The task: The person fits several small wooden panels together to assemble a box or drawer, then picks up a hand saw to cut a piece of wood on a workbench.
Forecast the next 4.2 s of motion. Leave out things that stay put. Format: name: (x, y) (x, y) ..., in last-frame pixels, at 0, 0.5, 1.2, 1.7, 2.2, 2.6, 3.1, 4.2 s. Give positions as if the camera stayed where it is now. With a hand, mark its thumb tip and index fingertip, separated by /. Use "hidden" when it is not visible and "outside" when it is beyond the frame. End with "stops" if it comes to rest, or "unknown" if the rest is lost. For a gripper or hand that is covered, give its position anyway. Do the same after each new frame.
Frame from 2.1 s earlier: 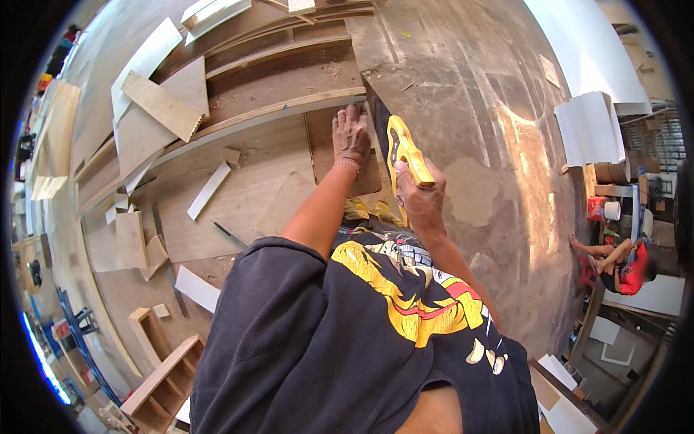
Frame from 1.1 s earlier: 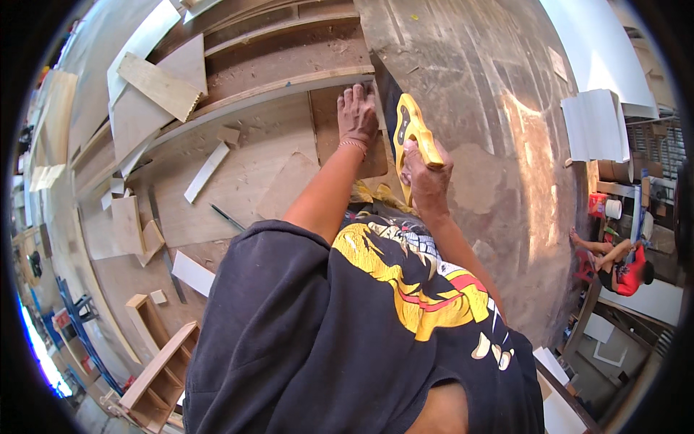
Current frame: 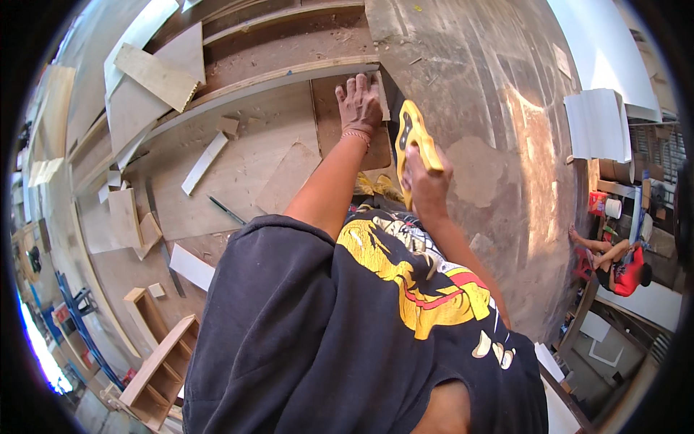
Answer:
hand saw with yellow handle: (408, 122) (413, 118) (407, 112) (406, 104) (413, 117) (407, 106) (410, 117) (406, 108)
right hand: (409, 148)/(409, 152) (415, 151)/(416, 156) (410, 141)/(411, 147) (405, 131)/(405, 137) (413, 146)/(412, 151) (405, 136)/(407, 139) (409, 152)/(411, 154) (402, 153)/(401, 147)

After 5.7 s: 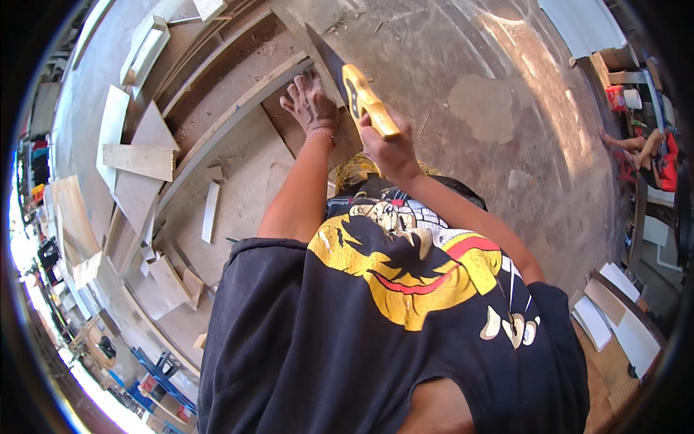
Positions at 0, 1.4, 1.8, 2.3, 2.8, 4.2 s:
hand saw with yellow handle: (350, 85) (380, 79) (377, 85) (369, 90) (358, 84) (352, 85)
small white rectangular wood panel: (329, 87) (313, 93) (321, 89) (325, 80) stops
left hand: (319, 93)/(315, 70) (302, 84)/(308, 86) (313, 88)/(300, 91) (324, 85)/(317, 73) stops
right hand: (366, 132)/(364, 128) (399, 116)/(396, 113) (394, 125)/(391, 122) (387, 133)/(384, 128) (379, 131)/(377, 127) (377, 134)/(376, 128)

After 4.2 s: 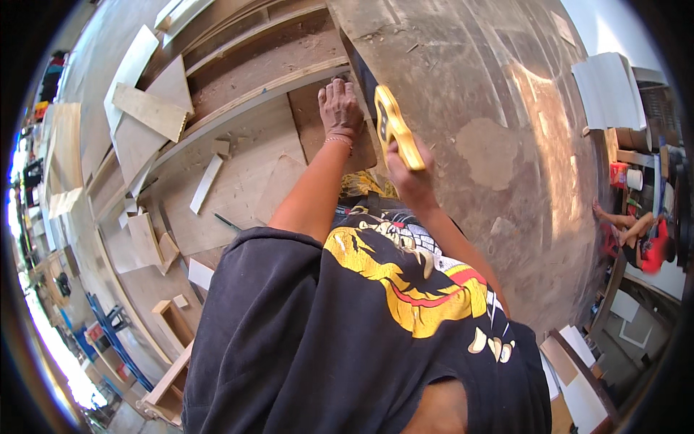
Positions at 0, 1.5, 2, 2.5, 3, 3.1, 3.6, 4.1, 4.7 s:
hand saw with yellow handle: (383, 106) (389, 119) (385, 116) (395, 104) (407, 107) (407, 106) (408, 91) (397, 88) (404, 83)
small white rectangular wood panel: (355, 91) (357, 91) (357, 93) (344, 100) (345, 96) (347, 95) (330, 107) (328, 108) (346, 105)
left hand: (349, 95)/(350, 82) (350, 97)/(351, 83) (350, 99)/(351, 86) (315, 99)/(326, 83) (363, 118)/(330, 94) (360, 118)/(331, 89) (340, 129)/(314, 107) (331, 110)/(301, 92) (333, 96)/(334, 99)
right hand: (392, 159)/(392, 153) (399, 172)/(398, 166) (398, 155)/(396, 151) (404, 141)/(403, 140) (411, 139)/(409, 137) (412, 138)/(411, 136) (414, 137)/(416, 135) (409, 142)/(411, 141) (415, 135)/(418, 131)

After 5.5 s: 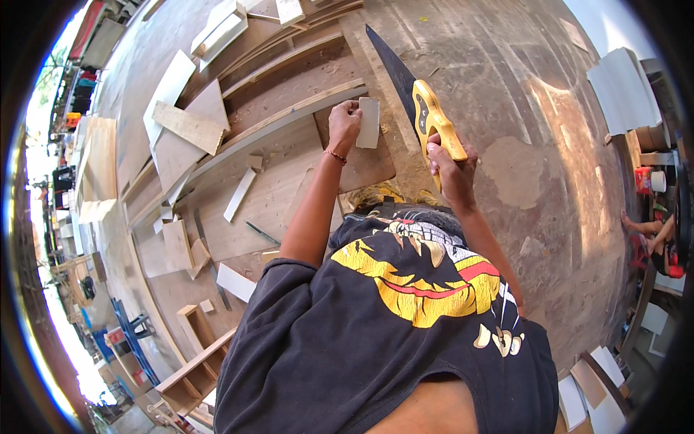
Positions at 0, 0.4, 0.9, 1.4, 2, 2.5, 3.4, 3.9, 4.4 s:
hand saw with yellow handle: (421, 103) (424, 107) (427, 109) (426, 110) (424, 114) (426, 116) (341, 137) (346, 133) (347, 135)
small white rectangular wood panel: (368, 123) (374, 115) (370, 114) (379, 112) (380, 107) (376, 105) (315, 136) stops
long narrow white wood strip: (240, 194) (240, 194) (240, 194) (240, 194) (240, 194) (240, 194) (240, 194) (270, 177) (300, 164)
left hand: (359, 112)/(360, 105) (377, 133)/(363, 110) (380, 130)/(357, 110) (368, 131)/(363, 101) (373, 124)/(375, 105) (373, 119)/(374, 103) (276, 171)/(264, 152) (281, 172)/(271, 159) (267, 150)/(257, 145)
right hand: (430, 143)/(432, 141) (433, 147)/(435, 145) (435, 148)/(435, 147) (435, 149)/(435, 148) (433, 153)/(433, 152) (437, 153)/(438, 150) (381, 178)/(380, 176) stops

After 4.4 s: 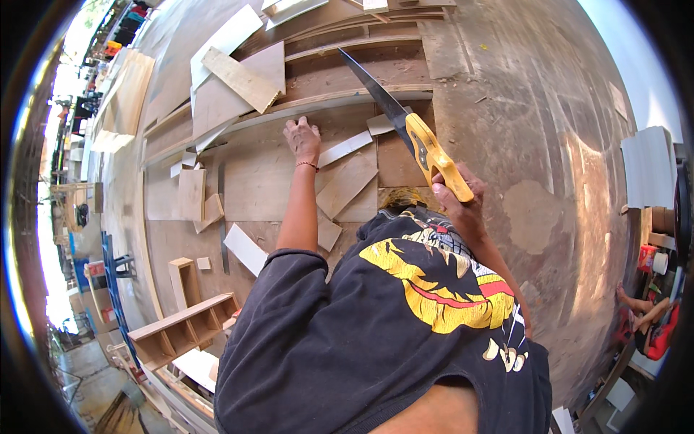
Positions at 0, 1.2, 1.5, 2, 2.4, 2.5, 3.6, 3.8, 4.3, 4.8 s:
hand saw with yellow handle: (414, 132) (440, 127) (449, 123) (434, 117) (480, 120) (480, 126) (458, 138) (456, 136) (456, 138) (455, 131)
small white rectangular wood panel: (381, 125) (381, 125) (397, 117) (374, 122) (426, 133) (427, 132) (429, 114) stops
small brown wood block: (300, 123) (338, 121) stops
left hand: (314, 126)/(305, 118) (372, 143)/(358, 124) (385, 134)/(375, 114) (372, 142)/(372, 138) (413, 150)/(407, 145) (414, 147)/(407, 140) (422, 125)/(426, 114) (425, 124)/(428, 115) stops
right hand: (437, 186)/(437, 183) (454, 177)/(456, 176) (461, 175)/(464, 173) (453, 165)/(454, 160) (481, 166)/(483, 164) (480, 170)/(482, 167) (455, 181)/(456, 178) (454, 180)/(454, 177) (457, 185)/(457, 182) (454, 180)/(455, 175)

